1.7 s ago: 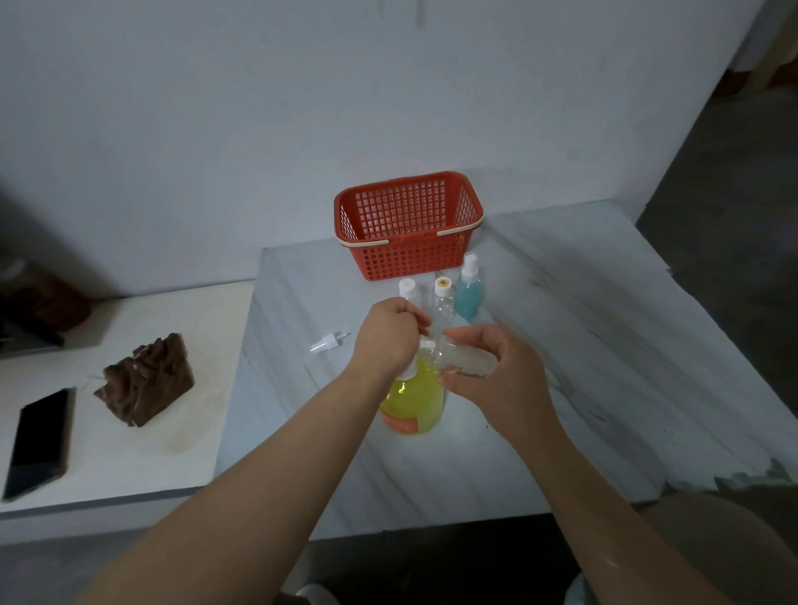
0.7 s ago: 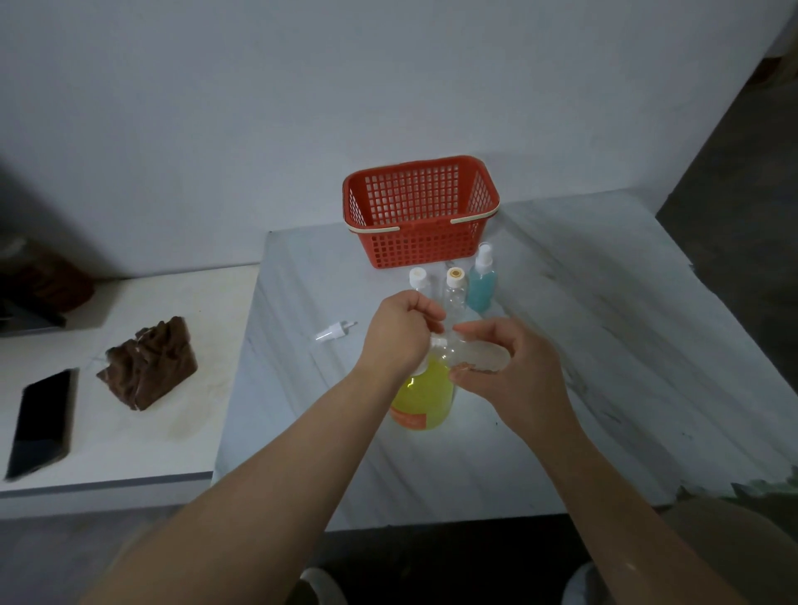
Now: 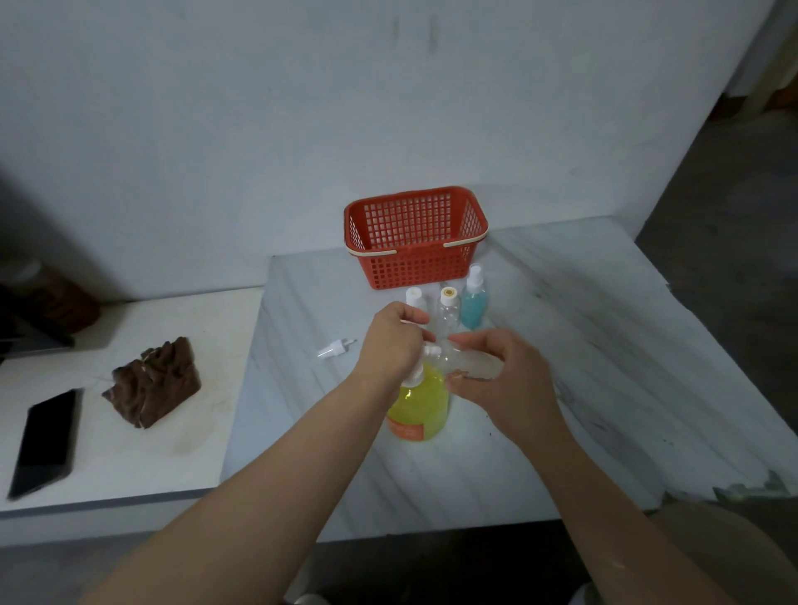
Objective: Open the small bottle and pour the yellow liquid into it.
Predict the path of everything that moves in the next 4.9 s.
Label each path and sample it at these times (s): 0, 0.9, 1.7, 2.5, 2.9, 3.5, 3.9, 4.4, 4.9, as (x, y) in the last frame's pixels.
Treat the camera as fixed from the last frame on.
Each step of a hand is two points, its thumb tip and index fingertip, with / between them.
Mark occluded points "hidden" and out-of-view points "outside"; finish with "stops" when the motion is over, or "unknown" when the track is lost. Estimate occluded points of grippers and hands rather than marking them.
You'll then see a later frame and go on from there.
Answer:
left hand: (413, 339)/(427, 320) (411, 337)/(440, 328) (406, 346)/(439, 335) (410, 335)/(437, 328) (406, 344)/(439, 337) (412, 328)/(436, 330) (410, 341)/(441, 337) (407, 341)/(439, 338) (414, 327)/(437, 325)

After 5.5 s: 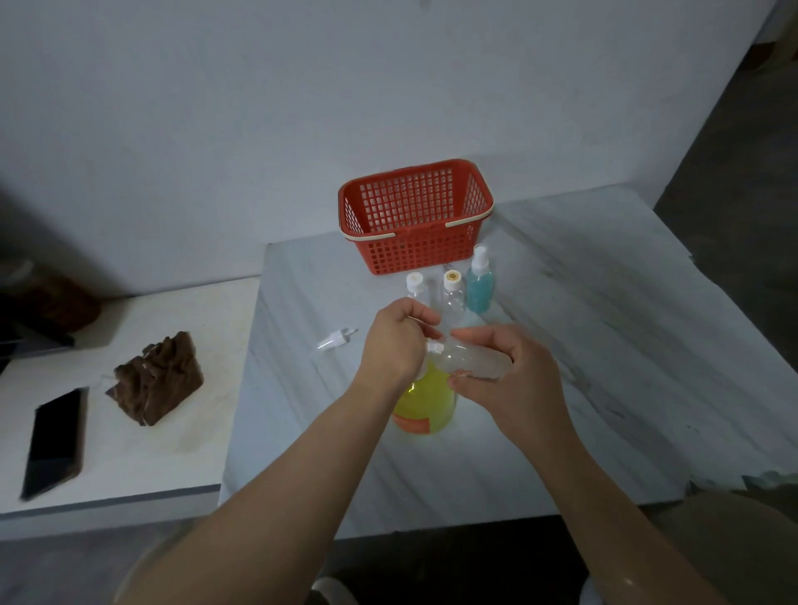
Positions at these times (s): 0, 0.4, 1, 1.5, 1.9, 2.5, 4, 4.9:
left hand: (404, 335)/(438, 322) (413, 326)/(438, 317) (408, 336)/(442, 328) (408, 328)/(441, 323) (414, 316)/(438, 310) (408, 335)/(443, 327) (408, 332)/(442, 328) (411, 336)/(446, 336)

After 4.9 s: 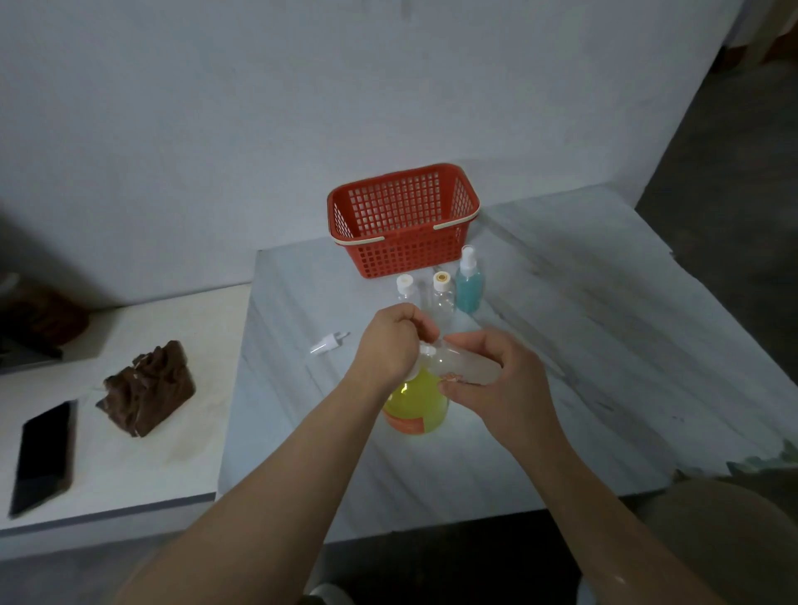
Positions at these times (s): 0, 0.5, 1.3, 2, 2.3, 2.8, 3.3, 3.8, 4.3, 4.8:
left hand: (403, 336)/(437, 336) (406, 322)/(435, 320) (401, 334)/(434, 329) (401, 320)/(431, 310) (404, 331)/(436, 326) (403, 329)/(436, 328) (407, 322)/(436, 314) (403, 334)/(437, 329) (407, 326)/(436, 320) (405, 328)/(437, 324)

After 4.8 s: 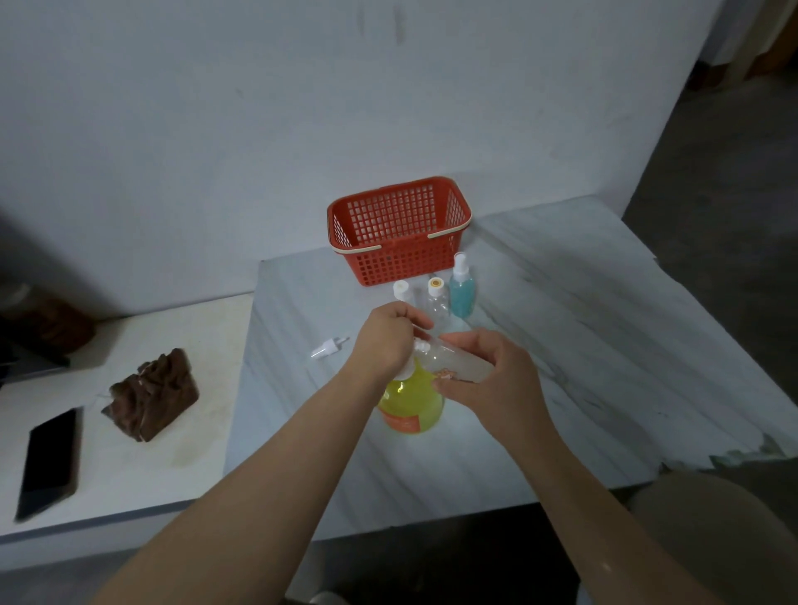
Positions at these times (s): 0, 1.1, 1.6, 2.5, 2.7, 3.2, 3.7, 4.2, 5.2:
left hand: (400, 329)/(430, 325) (406, 314)/(423, 311) (401, 336)/(432, 330) (401, 331)/(429, 326) (401, 332)/(433, 328) (399, 336)/(432, 331) (402, 327)/(429, 319) (397, 339)/(431, 333) (401, 333)/(435, 326)

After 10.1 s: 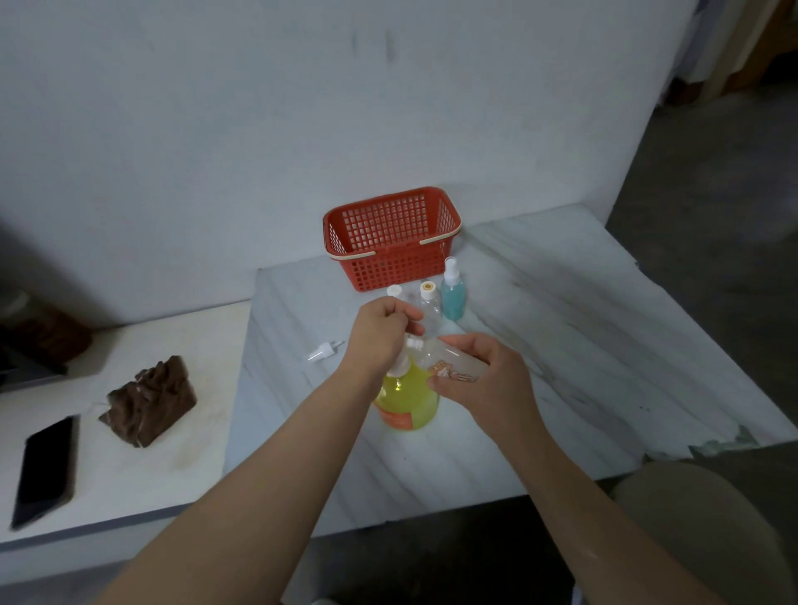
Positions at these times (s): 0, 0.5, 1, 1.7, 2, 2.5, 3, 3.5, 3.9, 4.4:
small clear plastic bottle: (453, 361) (451, 362) (453, 360) (452, 362) (452, 360) (453, 362) (453, 364) (454, 360) (456, 361) (472, 365)
left hand: (396, 320)/(420, 319) (393, 333)/(425, 329) (394, 330)/(425, 326) (395, 332)/(425, 327) (393, 334)/(424, 328) (395, 329)/(423, 324) (393, 331)/(425, 325) (394, 332)/(425, 328) (406, 310)/(420, 324) (348, 319)/(362, 315)
right hand: (426, 382)/(440, 340) (426, 381)/(437, 341) (429, 378)/(439, 339) (425, 381)/(439, 343) (427, 378)/(437, 342) (427, 380)/(439, 343) (426, 383)/(439, 345) (429, 378)/(438, 343) (430, 379)/(440, 342) (450, 386)/(465, 354)

